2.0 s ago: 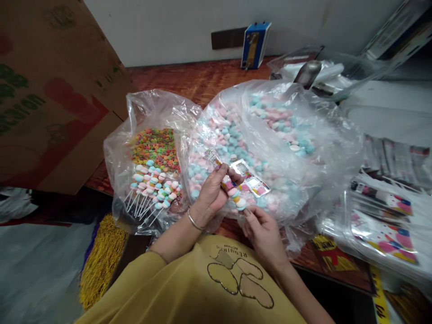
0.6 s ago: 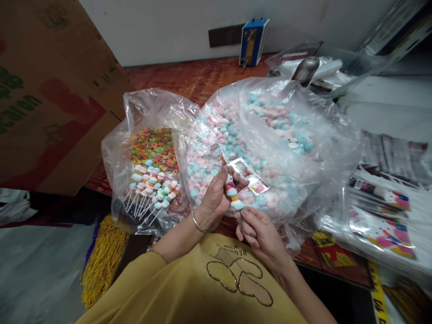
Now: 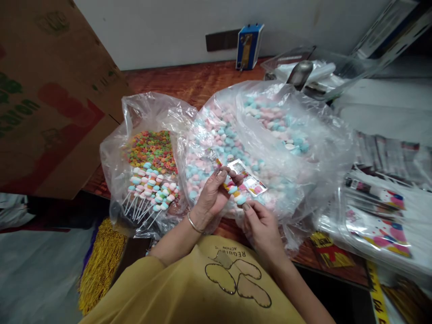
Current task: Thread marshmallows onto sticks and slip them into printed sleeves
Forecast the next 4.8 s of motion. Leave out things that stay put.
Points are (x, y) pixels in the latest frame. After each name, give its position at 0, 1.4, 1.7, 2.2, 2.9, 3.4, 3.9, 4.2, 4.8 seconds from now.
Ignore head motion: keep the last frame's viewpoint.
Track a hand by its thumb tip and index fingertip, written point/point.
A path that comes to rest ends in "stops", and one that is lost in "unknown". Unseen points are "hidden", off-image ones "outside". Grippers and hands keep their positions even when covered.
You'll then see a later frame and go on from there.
pastel marshmallow skewer: (236, 193) (234, 195) (231, 191) (233, 189) (229, 192) (230, 191) (230, 187) stops
clear printed sleeve: (222, 171) (224, 179) (222, 180) (225, 177) (221, 179) (225, 182) (225, 180) stops
left hand: (228, 171)/(227, 170) (233, 166)/(230, 178) (230, 169)/(229, 177) (236, 176)/(239, 182) (218, 161)/(221, 169) (229, 164)/(231, 174) (230, 167)/(232, 175) (229, 167)/(233, 171) (233, 169)/(235, 173)
right hand: (244, 206)/(240, 212) (239, 212)/(235, 204) (241, 211)/(238, 206) (241, 204)/(237, 213) (240, 216)/(239, 211) (240, 209)/(236, 211) (239, 205)/(236, 205) (238, 208)/(232, 218) (241, 205)/(234, 210)

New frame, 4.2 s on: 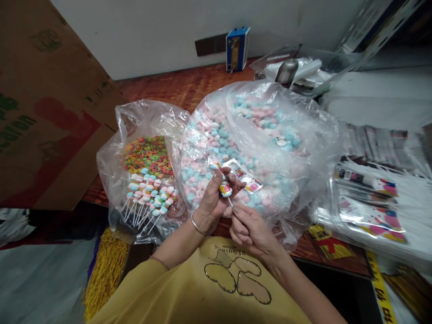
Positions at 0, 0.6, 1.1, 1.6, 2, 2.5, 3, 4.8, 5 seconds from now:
left hand: (222, 167)/(227, 171) (225, 169)/(229, 173) (222, 167)/(225, 174) (225, 167)/(227, 174) (220, 167)/(224, 169) (224, 170)/(225, 173) (216, 164)/(222, 172) (214, 161)/(218, 168) (216, 162)/(220, 168)
right hand: (233, 207)/(228, 217) (237, 203)/(230, 209) (238, 207)/(232, 204) (236, 207)/(233, 207) (236, 201)/(234, 208) (238, 206)/(233, 205) (237, 207)/(229, 209) (236, 206)/(235, 205) (237, 207)/(233, 208)

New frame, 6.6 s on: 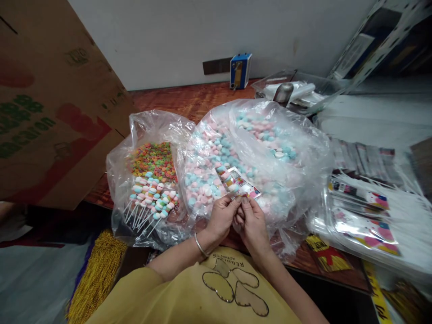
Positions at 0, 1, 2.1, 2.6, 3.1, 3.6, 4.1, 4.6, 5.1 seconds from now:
pastel marshmallow skewer: (234, 186) (236, 191) (251, 226) (244, 212) (242, 214) (250, 209) (247, 199) (253, 202) (244, 194)
clear printed sleeve: (230, 182) (234, 185) (253, 225) (248, 212) (242, 213) (256, 207) (250, 193) (258, 199) (246, 189)
gold twist tie: hidden hidden (306, 259) (302, 254) (247, 216) (240, 217) (243, 210) (241, 212) (239, 206)
left hand: (243, 197)/(242, 203) (242, 203)/(241, 199) (248, 233)/(245, 236) (236, 215)/(238, 218) (235, 216)/(239, 216) (236, 213)/(239, 212) (247, 214)/(242, 212) (235, 214)/(243, 209) (240, 208)/(242, 212)
right hand: (243, 199)/(241, 204) (240, 208)/(239, 216) (308, 263)/(309, 272) (304, 260)/(302, 267) (249, 223)/(249, 222) (245, 222)/(242, 222) (245, 215)/(242, 210) (245, 218)/(241, 222) (243, 216)/(242, 209)

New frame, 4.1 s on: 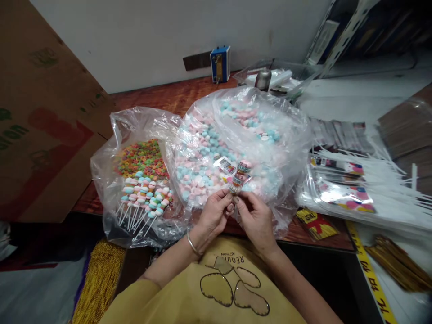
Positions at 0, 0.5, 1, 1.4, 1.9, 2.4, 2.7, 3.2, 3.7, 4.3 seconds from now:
pastel marshmallow skewer: (237, 183) (243, 185) (234, 178) (241, 186) (251, 200) (235, 194) (233, 195) (213, 223) hidden hidden
clear printed sleeve: (240, 176) (248, 182) (235, 173) (245, 181) (249, 198) (236, 187) (234, 188) (217, 221) hidden hidden
gold twist tie: (234, 193) (233, 196) (230, 190) (233, 198) (254, 204) (234, 205) (232, 208) hidden hidden hidden
left hand: (238, 195)/(234, 196) (228, 199)/(235, 193) (231, 191)/(234, 196) (233, 197)/(238, 195) (235, 229)/(249, 234) (224, 204)/(238, 206) (224, 207)/(243, 201) (213, 236)/(214, 208) (144, 276)/(142, 274) (218, 241)/(226, 223)
right hand: (237, 198)/(234, 195) (237, 201)/(234, 206) (235, 199)/(234, 192) (235, 200)/(236, 204) (250, 206)/(247, 207) (238, 207)/(239, 216) (233, 210)/(233, 216) (204, 231)/(205, 231) (214, 226)/(215, 234) (241, 176)/(243, 176)

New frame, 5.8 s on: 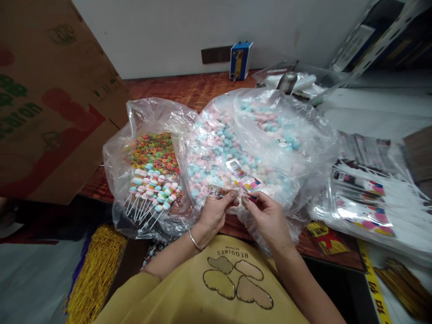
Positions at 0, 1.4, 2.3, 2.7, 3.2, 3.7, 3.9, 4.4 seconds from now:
clear printed sleeve: (228, 193) (225, 192) (226, 195) (200, 200) (101, 254) (143, 215) (163, 198) (183, 194)
marshmallow skewer with green candy: hidden hidden hidden hidden (158, 204) (168, 200) (207, 195) (218, 201)
left hand: (238, 192)/(234, 194) (228, 188)/(222, 192) (226, 191)/(223, 197) (196, 196)/(196, 203) (96, 257)/(107, 262) (135, 214)/(142, 221) (159, 196)/(165, 204) (182, 192)/(183, 197)
right hand: (243, 198)/(242, 200) (236, 206)/(232, 201) (237, 208)/(232, 203) (233, 204)/(229, 197) (148, 216)/(142, 220) (178, 215)/(180, 224) (225, 215)/(216, 206) (244, 223)/(231, 210)

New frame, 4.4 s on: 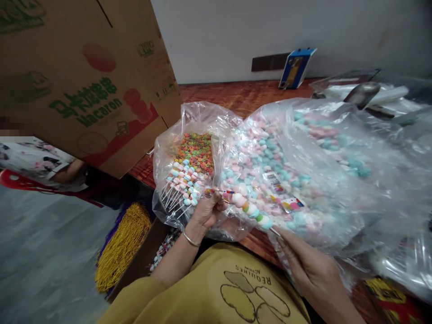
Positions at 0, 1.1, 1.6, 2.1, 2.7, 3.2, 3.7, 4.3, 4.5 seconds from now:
clear printed sleeve: (217, 194) (224, 197) (232, 197) (231, 195) (243, 192) (245, 192) (246, 191) (245, 187) (241, 186)
marshmallow skewer with green candy: (254, 212) (255, 221) (259, 218) (257, 219) (257, 214) (255, 213) (254, 210) (255, 206) (253, 206)
left hand: (219, 192)/(216, 197) (232, 199)/(225, 202) (241, 201)/(238, 198) (241, 197)/(240, 197) (250, 188)/(247, 187) (256, 189)/(251, 190) (254, 188)/(253, 188) (248, 180)/(253, 182) (247, 177)/(249, 179)
right hand: (282, 245)/(269, 226) (286, 250)/(283, 257) (288, 245)/(281, 257) (282, 247)/(275, 245) (277, 238)/(264, 246) (267, 243)/(262, 237) (264, 233)/(260, 236) (268, 233)/(262, 230) (270, 228)/(258, 233)

